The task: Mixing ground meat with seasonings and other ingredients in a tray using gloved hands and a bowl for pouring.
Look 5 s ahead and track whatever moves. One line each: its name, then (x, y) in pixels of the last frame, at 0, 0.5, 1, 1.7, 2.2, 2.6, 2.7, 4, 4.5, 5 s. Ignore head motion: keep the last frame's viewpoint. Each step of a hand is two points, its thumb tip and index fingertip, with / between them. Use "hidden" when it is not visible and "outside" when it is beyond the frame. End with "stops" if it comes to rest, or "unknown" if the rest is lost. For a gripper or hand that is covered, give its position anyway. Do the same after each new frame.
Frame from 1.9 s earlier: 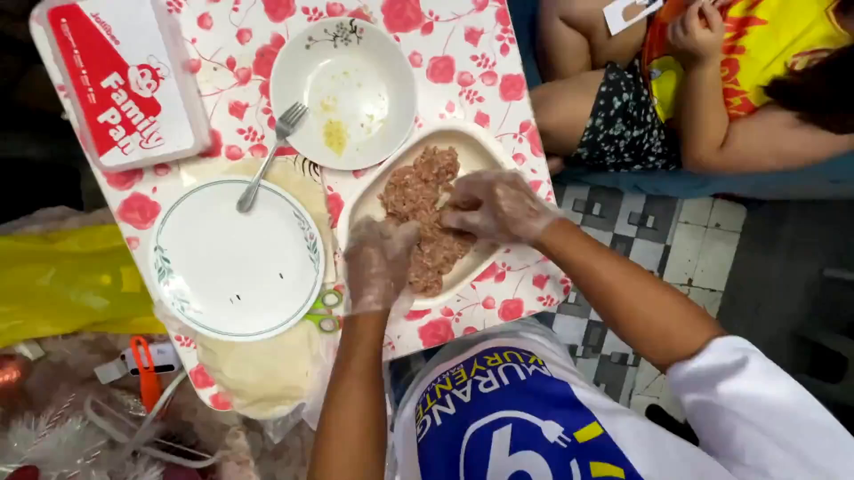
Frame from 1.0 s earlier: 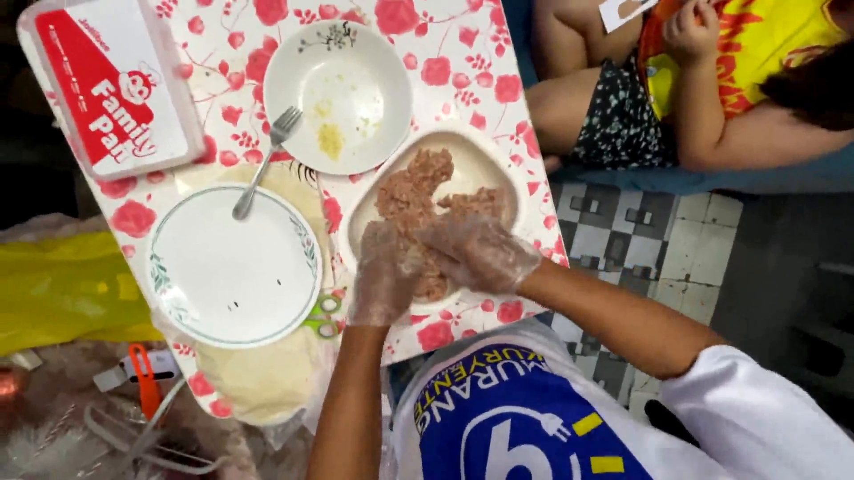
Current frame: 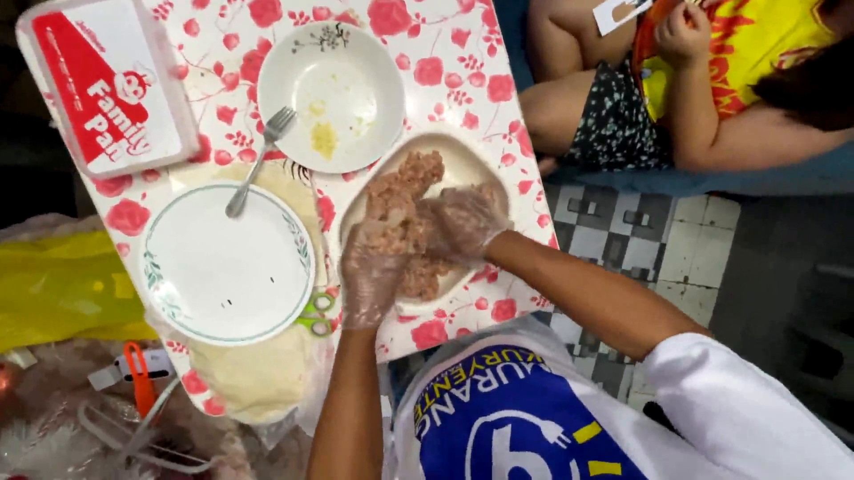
ground meat mixture: (416, 220) (417, 222) (422, 209) (431, 206) (425, 203) (426, 201) (427, 200) (417, 209) (425, 211) (416, 213)
white square tray: (426, 217) (426, 217) (426, 217) (426, 217) (426, 217) (426, 217) (426, 217) (409, 212) (423, 216) (430, 211)
left hand: (421, 247)/(388, 224) (437, 259)/(372, 218) (422, 234)/(392, 205) (442, 267)/(417, 239) (427, 258)/(405, 237) (421, 260)/(410, 241) (416, 267)/(412, 249) (391, 248)/(391, 223) (406, 261)/(402, 231) (412, 254)/(401, 226)
right hand: (442, 240)/(442, 217) (433, 264)/(435, 217) (417, 232)/(430, 203) (455, 230)/(455, 182) (446, 240)/(445, 230) (412, 237)/(404, 230) (414, 238)/(407, 231) (340, 154)/(308, 120) (341, 127)/(334, 119) (424, 211)/(428, 208)

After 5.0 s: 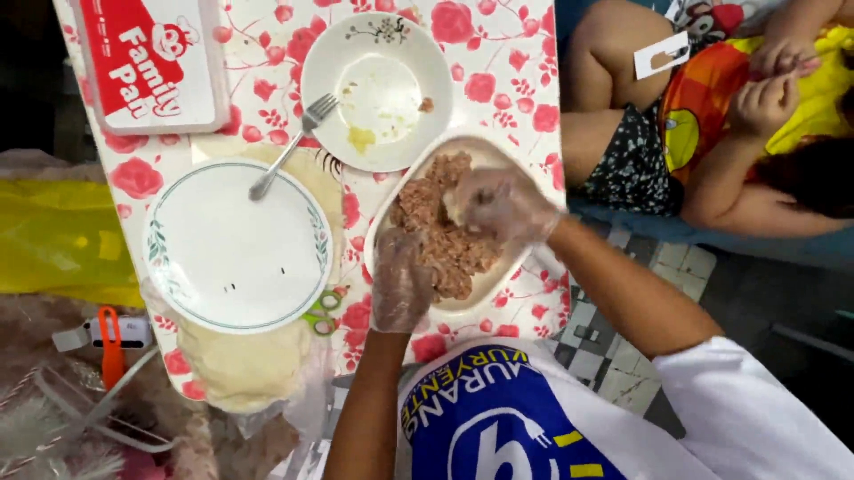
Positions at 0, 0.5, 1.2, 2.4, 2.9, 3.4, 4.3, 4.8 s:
ground meat mixture: (443, 227) (451, 216) (437, 222) (450, 224) (449, 221) (449, 222) (454, 218) (460, 215)
left hand: (429, 265)/(423, 235) (449, 263)/(431, 246) (448, 274)/(445, 257) (429, 268)/(439, 233) (433, 260)/(439, 238) (435, 262)/(439, 237) (457, 274)/(434, 225) (478, 251)/(455, 230)
right hand: (456, 228)/(460, 225) (484, 233)/(475, 221) (453, 214)/(456, 199) (362, 118)/(353, 69) (406, 143)/(388, 109) (377, 146)/(385, 142) (456, 272)/(437, 222) (468, 240)/(471, 218)

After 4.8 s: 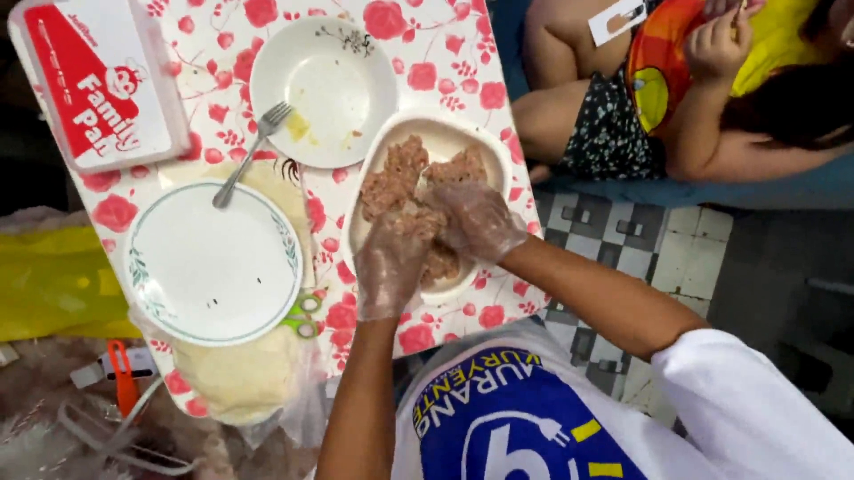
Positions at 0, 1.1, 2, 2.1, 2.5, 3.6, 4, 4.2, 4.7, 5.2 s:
ground meat mixture: (419, 204) (427, 207) (434, 197) (432, 200) (423, 201) (430, 207) (430, 206) (433, 216) (426, 205) (425, 207)
left hand: (436, 235)/(413, 219) (443, 268)/(416, 227) (449, 267)/(420, 211) (437, 271)/(412, 229) (432, 241)/(414, 228) (438, 252)/(414, 210) (434, 229)/(418, 217) (447, 255)/(412, 197) (431, 247)/(416, 224) (450, 264)/(412, 211)
right hand: (434, 229)/(434, 207) (452, 238)/(437, 200) (431, 256)/(437, 243) (427, 251)/(441, 253) (427, 231)/(441, 217) (463, 229)/(460, 201) (442, 222)/(447, 216) (450, 233)/(434, 187) (430, 238)/(435, 188) (454, 233)/(443, 177)

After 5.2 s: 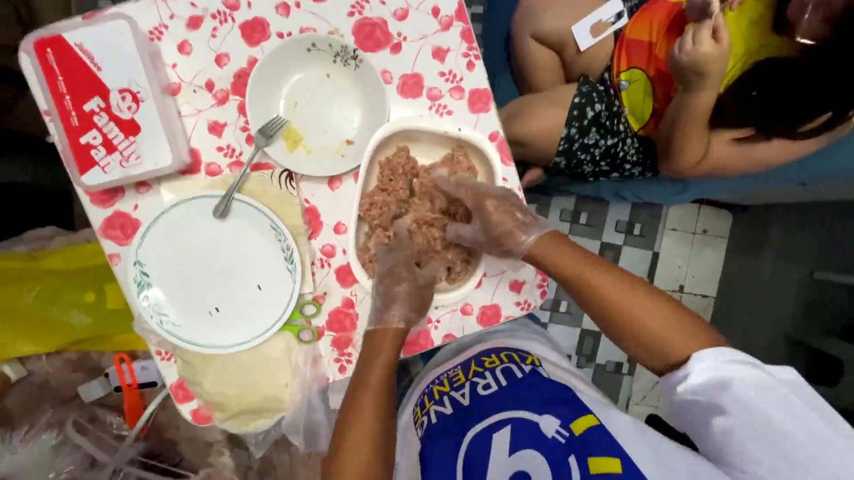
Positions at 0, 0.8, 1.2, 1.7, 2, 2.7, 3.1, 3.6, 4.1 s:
left hand: (445, 266)/(406, 215) (431, 234)/(410, 229) (422, 265)/(385, 231) (420, 261)/(414, 253) (442, 250)/(426, 235) (433, 238)/(412, 233) (443, 256)/(405, 228) (451, 238)/(423, 232) (423, 262)/(421, 236)
right hand: (448, 235)/(436, 181) (431, 230)/(433, 198) (430, 199)/(439, 152) (449, 245)/(455, 228) (439, 248)/(444, 237) (438, 226)/(451, 210) (451, 231)/(444, 180) (430, 239)/(434, 194) (454, 225)/(440, 190)

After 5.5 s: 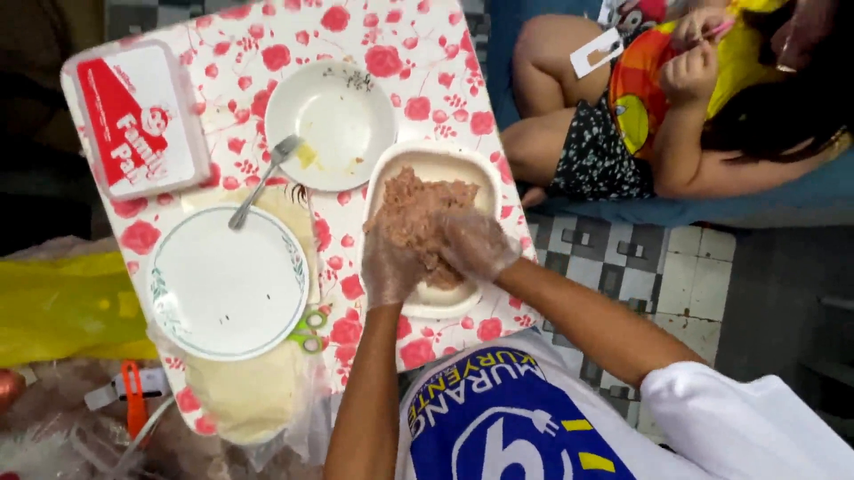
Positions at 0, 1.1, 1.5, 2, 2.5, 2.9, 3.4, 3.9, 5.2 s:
ground meat mixture: (423, 223) (431, 244) (432, 239) (427, 242) (424, 228) (425, 224) (432, 235) (430, 231) (407, 237)
white square tray: (431, 229) (441, 246) (444, 244) (442, 236) (442, 236) (442, 236) (442, 236) (442, 236) (419, 240)
left hand: (416, 247)/(386, 221) (434, 265)/(397, 238) (454, 274)/(419, 245) (448, 256)/(399, 254) (417, 253)/(409, 231) (470, 260)/(453, 248) (455, 273)/(401, 240) (436, 237)/(407, 230) (446, 279)/(412, 264)
right hand: (439, 249)/(442, 233) (439, 233)/(428, 211) (464, 269)/(442, 243) (443, 270)/(440, 212) (428, 241)/(427, 196) (455, 237)/(435, 197) (457, 237)/(459, 201) (421, 235)/(426, 211) (410, 244)/(428, 213)

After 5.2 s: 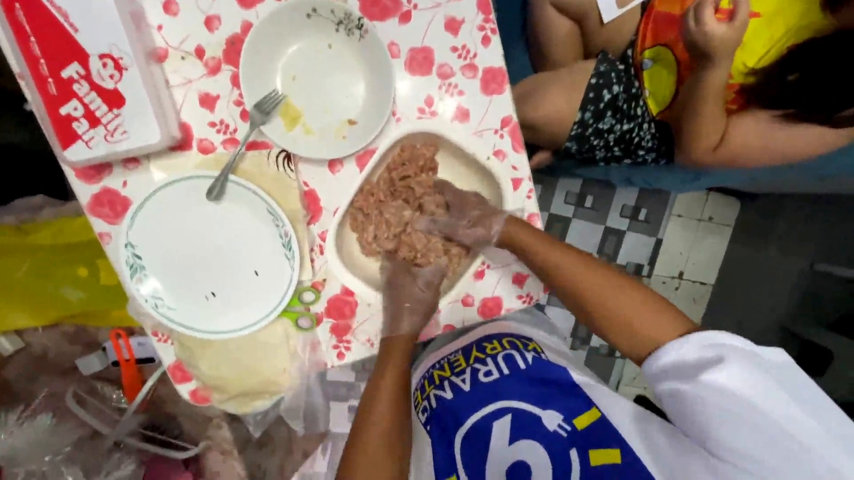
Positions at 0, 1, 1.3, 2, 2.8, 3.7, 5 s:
ground meat mixture: (406, 213) (406, 205) (410, 203) (419, 217) (426, 225) (428, 227) (435, 210)
white square tray: (419, 217) (422, 215) (422, 215) (436, 223) (441, 224) (444, 216) (444, 216)
left hand: (448, 260)/(411, 242) (429, 250)/(368, 231) (412, 202)/(361, 197) (399, 238)/(387, 226) (424, 235)/(397, 211) (407, 216)/(406, 220) (419, 236)/(386, 196)
right hand: (409, 223)/(429, 185) (425, 236)/(434, 181) (399, 188)/(414, 182) (432, 262)/(438, 233) (413, 234)/(439, 212) (429, 233)/(415, 178) (478, 222)/(463, 209)

